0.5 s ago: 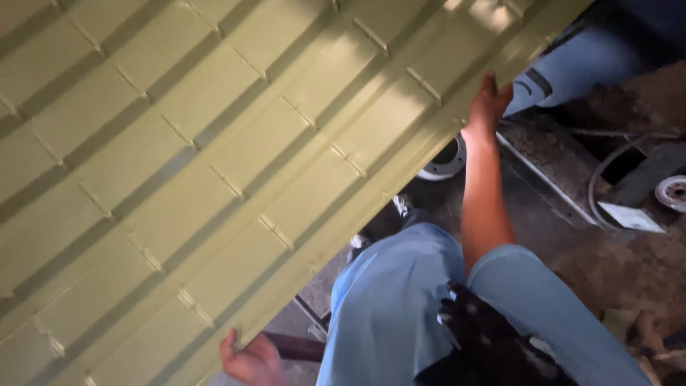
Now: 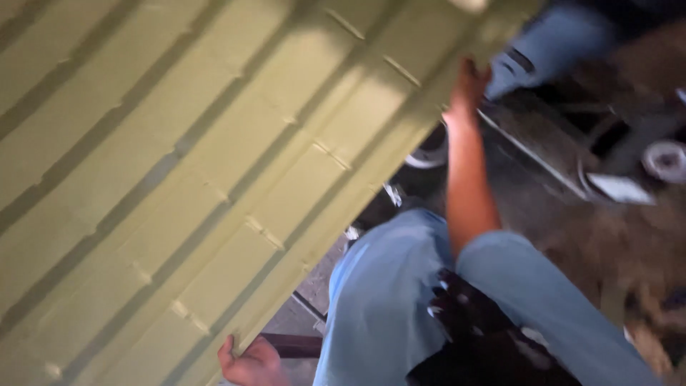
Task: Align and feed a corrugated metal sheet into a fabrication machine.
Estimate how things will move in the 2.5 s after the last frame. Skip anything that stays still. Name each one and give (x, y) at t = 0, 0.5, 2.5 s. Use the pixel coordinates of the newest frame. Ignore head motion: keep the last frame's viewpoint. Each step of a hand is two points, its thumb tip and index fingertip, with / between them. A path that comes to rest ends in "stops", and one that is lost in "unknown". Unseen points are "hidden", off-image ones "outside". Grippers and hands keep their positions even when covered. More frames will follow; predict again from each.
right hand: (470, 53)/(482, 50) (475, 48)/(479, 49) (473, 36)/(476, 31)

